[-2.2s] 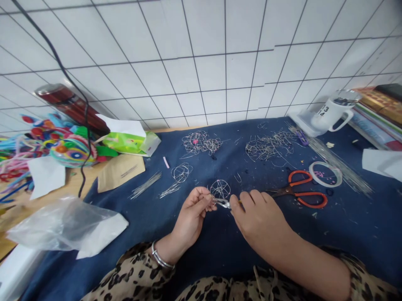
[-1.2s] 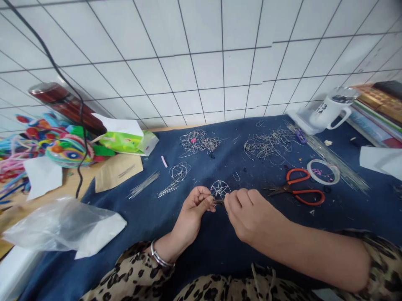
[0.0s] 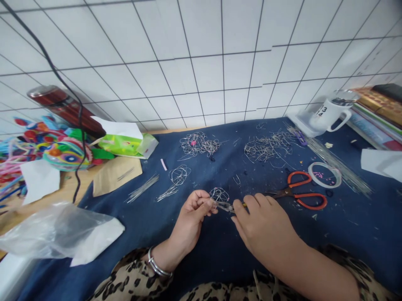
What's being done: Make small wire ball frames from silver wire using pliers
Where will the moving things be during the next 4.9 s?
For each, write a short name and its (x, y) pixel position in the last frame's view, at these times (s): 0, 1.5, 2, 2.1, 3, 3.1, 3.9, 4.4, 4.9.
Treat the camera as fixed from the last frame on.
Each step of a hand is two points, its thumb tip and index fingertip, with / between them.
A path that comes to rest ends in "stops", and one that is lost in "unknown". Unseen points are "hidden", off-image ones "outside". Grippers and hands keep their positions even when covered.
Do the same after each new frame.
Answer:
right hand: (239, 215)/(237, 207) (241, 210)/(239, 205) (239, 210)/(238, 206) (239, 210)/(237, 207) (233, 210)/(236, 214) (233, 210)/(236, 215) (236, 216)/(234, 210) (234, 217)/(235, 207) (238, 216)/(234, 206)

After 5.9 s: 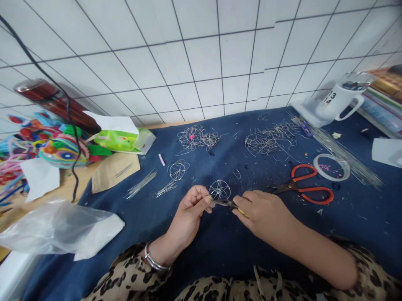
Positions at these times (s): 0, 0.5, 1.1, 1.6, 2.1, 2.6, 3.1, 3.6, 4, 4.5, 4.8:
small silver wire ball frame: (220, 191) (218, 193) (217, 191) (217, 188) (218, 188) (219, 190) (218, 191) (217, 190) (216, 191) (212, 185) (212, 185)
yellow-handled pliers: (234, 205) (234, 204) (234, 202) (235, 205) (235, 205) (235, 204) (235, 204) (237, 203) (238, 198) (232, 205) (230, 204)
left hand: (211, 196)/(209, 196) (209, 196)/(208, 196) (208, 194)/(207, 193) (208, 194)/(207, 193) (211, 194)/(209, 193) (210, 194)/(209, 192) (211, 195)/(209, 195) (209, 194)/(208, 193) (207, 195)/(205, 191) stops
right hand: (237, 210)/(237, 207) (235, 209)/(240, 214) (235, 208)/(234, 203) (236, 210)/(238, 207) (236, 211)/(239, 208) (236, 208)/(237, 206) (235, 209)/(236, 208) (239, 209)/(237, 202) (241, 203)/(238, 192) (232, 212)/(233, 204) (232, 211)/(233, 206)

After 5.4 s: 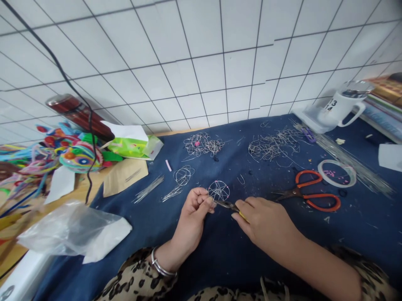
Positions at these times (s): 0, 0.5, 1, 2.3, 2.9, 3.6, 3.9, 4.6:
small silver wire ball frame: (219, 192) (219, 193) (216, 191) (210, 185) (210, 185) (213, 187) stops
yellow-handled pliers: (236, 208) (236, 208) (238, 207) (228, 203) (227, 202) (229, 203) (232, 204) (233, 203)
left hand: (211, 197)/(209, 194) (211, 198)/(209, 193) (208, 196)/(205, 192) (205, 193)/(201, 185) (207, 191)/(209, 197) (206, 194)/(204, 185) stops
right hand: (237, 213)/(237, 209) (237, 214)/(237, 209) (239, 213)/(239, 207) (230, 209)/(232, 206) (229, 208)/(232, 207) (231, 207)/(233, 205) stops

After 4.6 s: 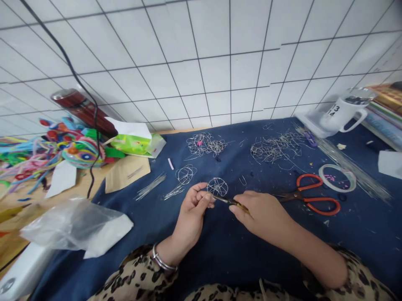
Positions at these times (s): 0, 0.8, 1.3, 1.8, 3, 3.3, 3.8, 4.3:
right hand: (235, 206)/(242, 210) (236, 206)/(233, 196) (236, 207)/(233, 198) (233, 204)/(231, 196) stops

